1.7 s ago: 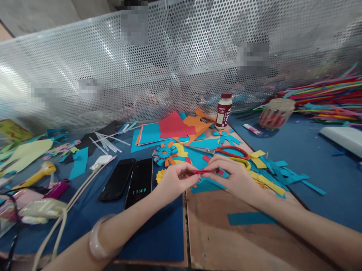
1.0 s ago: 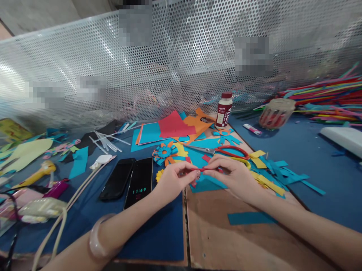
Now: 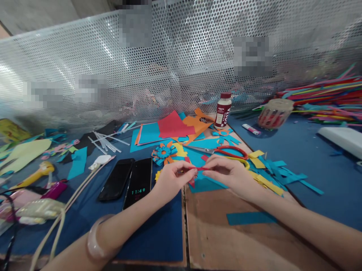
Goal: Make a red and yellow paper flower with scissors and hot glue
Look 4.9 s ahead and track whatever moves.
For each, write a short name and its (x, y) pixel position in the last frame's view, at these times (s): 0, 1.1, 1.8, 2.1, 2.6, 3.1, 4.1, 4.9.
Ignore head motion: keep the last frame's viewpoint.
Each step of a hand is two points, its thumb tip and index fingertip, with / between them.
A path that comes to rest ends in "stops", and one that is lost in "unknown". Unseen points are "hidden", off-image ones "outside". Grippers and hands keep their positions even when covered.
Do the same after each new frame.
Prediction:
left hand: (197, 171)/(198, 172) (198, 172)/(198, 172) (196, 171)/(196, 171) (198, 174)/(199, 174) (199, 167)/(202, 179) (198, 170)/(196, 168) (197, 169)/(198, 172) (196, 166)/(196, 170)
right hand: (205, 172)/(204, 172) (203, 172)/(203, 173) (203, 172)/(201, 170) (203, 172)/(204, 177) (213, 182)/(207, 186) (204, 168)/(206, 175) (200, 171)/(198, 184) (202, 169)/(202, 175)

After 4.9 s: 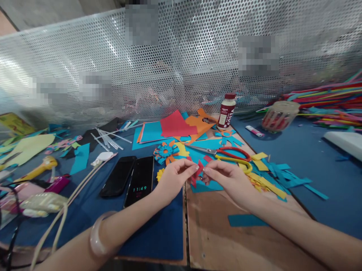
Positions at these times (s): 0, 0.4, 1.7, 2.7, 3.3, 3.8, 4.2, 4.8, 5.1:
left hand: (199, 166)/(198, 170) (199, 166)/(199, 170) (201, 176)/(202, 176) (203, 177)/(201, 174) (203, 176)/(201, 174) (202, 175)/(200, 173) (201, 175)/(200, 177) (202, 176)/(199, 178) (204, 173)/(201, 170)
right hand: (205, 169)/(205, 175) (205, 169)/(205, 175) (207, 177)/(204, 173) (206, 173)/(207, 175) (206, 172)/(207, 175) (205, 172)/(205, 174) (205, 171)/(204, 177) (205, 175)/(205, 178) (206, 170)/(206, 177)

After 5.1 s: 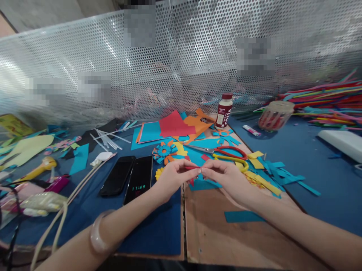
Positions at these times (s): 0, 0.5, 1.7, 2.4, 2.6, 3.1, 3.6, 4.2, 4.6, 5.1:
left hand: (200, 171)/(198, 168) (200, 170)/(199, 173) (200, 169)/(203, 175) (201, 172)/(202, 173) (200, 173)/(202, 175) (199, 172)/(200, 174) (199, 172)/(200, 173) (199, 172)/(200, 172) (200, 173)/(199, 175) (198, 171)/(197, 172)
right hand: (202, 168)/(203, 175) (211, 177)/(203, 175) (211, 182)/(206, 179) (209, 175)/(205, 172) (207, 175)/(204, 172) (206, 175)/(202, 171) (206, 171)/(205, 174) stops

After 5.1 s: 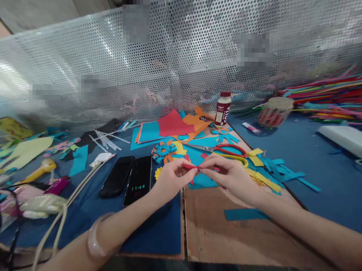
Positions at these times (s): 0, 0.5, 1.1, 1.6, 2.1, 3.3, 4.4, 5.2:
small red paper piece: (193, 169) (194, 169) (194, 171) (195, 171) (190, 175) (198, 175) (192, 170) (192, 171)
left hand: (196, 170)/(196, 171) (197, 171)/(197, 171) (195, 169)/(196, 170) (198, 171)/(197, 173) (200, 179)/(201, 176) (202, 175)/(199, 173) (193, 163)/(193, 164) (194, 163)/(193, 164)
right hand: (203, 169)/(200, 171) (203, 169)/(203, 172) (203, 167)/(205, 172) (204, 168)/(206, 174) (203, 175)/(209, 181) (204, 171)/(206, 176) (202, 171)/(194, 162) (201, 169)/(195, 164)

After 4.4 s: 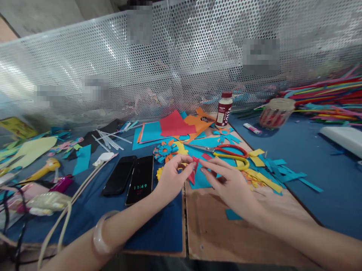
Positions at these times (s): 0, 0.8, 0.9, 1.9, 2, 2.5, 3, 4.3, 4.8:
small red paper piece: (193, 169) (193, 170) (193, 171) (194, 170) (194, 170) (194, 170) (196, 170) (200, 169) (203, 164)
left hand: (194, 163)/(194, 164) (195, 162)/(195, 163) (195, 163)/(195, 164) (197, 164)/(197, 161) (197, 165)/(197, 162) (198, 164)/(197, 163) (200, 169)/(199, 168) (200, 169)/(197, 163) (202, 173)/(204, 164)
right hand: (204, 171)/(196, 162) (203, 168)/(196, 164) (203, 167)/(197, 165) (201, 165)/(199, 166) (202, 164)/(199, 166) (202, 164)/(200, 168) (203, 166)/(201, 168) (205, 164)/(206, 170) (204, 164)/(207, 170)

